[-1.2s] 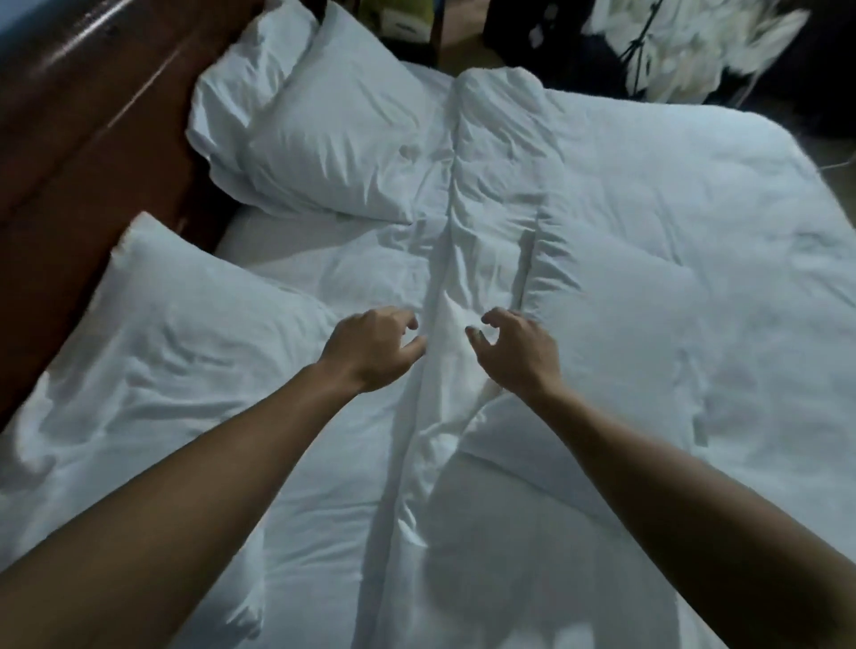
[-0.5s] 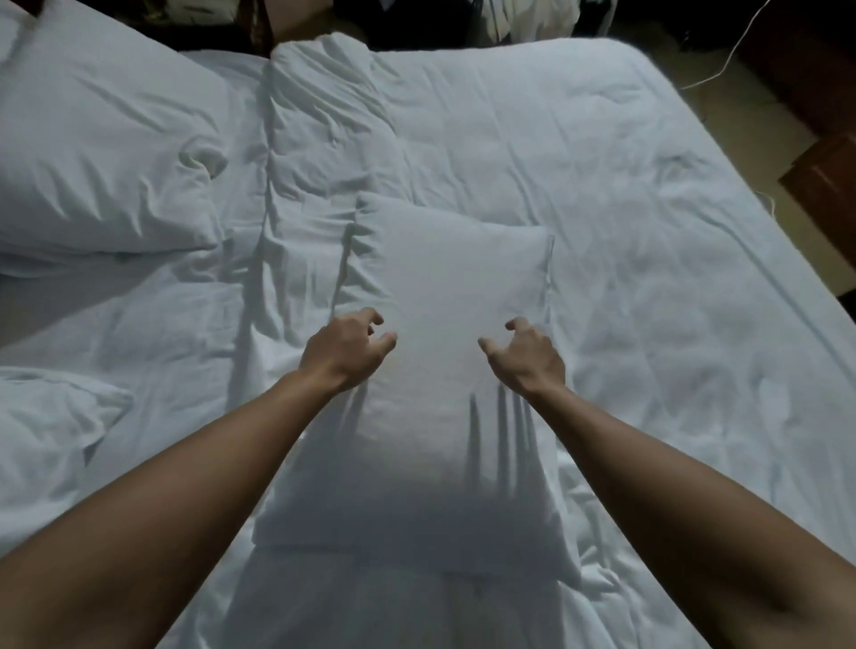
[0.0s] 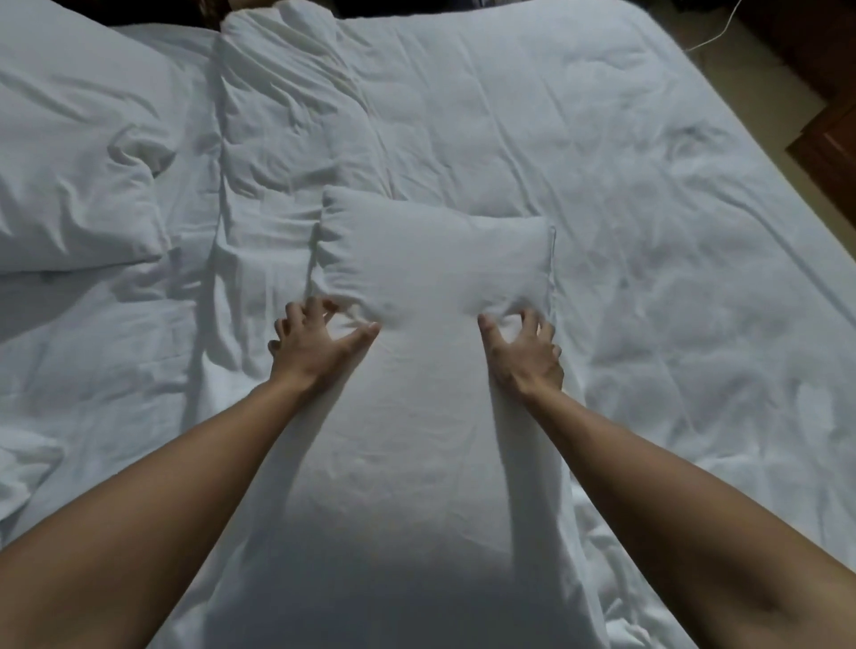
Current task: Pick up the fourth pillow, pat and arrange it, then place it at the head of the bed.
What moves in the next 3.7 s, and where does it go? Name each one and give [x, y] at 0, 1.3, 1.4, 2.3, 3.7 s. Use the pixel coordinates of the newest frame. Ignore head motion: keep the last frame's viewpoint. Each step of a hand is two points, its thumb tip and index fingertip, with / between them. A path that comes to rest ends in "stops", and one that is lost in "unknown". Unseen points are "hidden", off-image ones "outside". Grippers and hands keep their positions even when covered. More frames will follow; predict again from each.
white pillow: [421, 408] [173, 586] outside outside outside
left hand: [374, 327]/[336, 310] outside outside outside outside
right hand: [485, 315]/[520, 318] [266, 493]/[268, 495] [154, 563]/[164, 561] outside outside

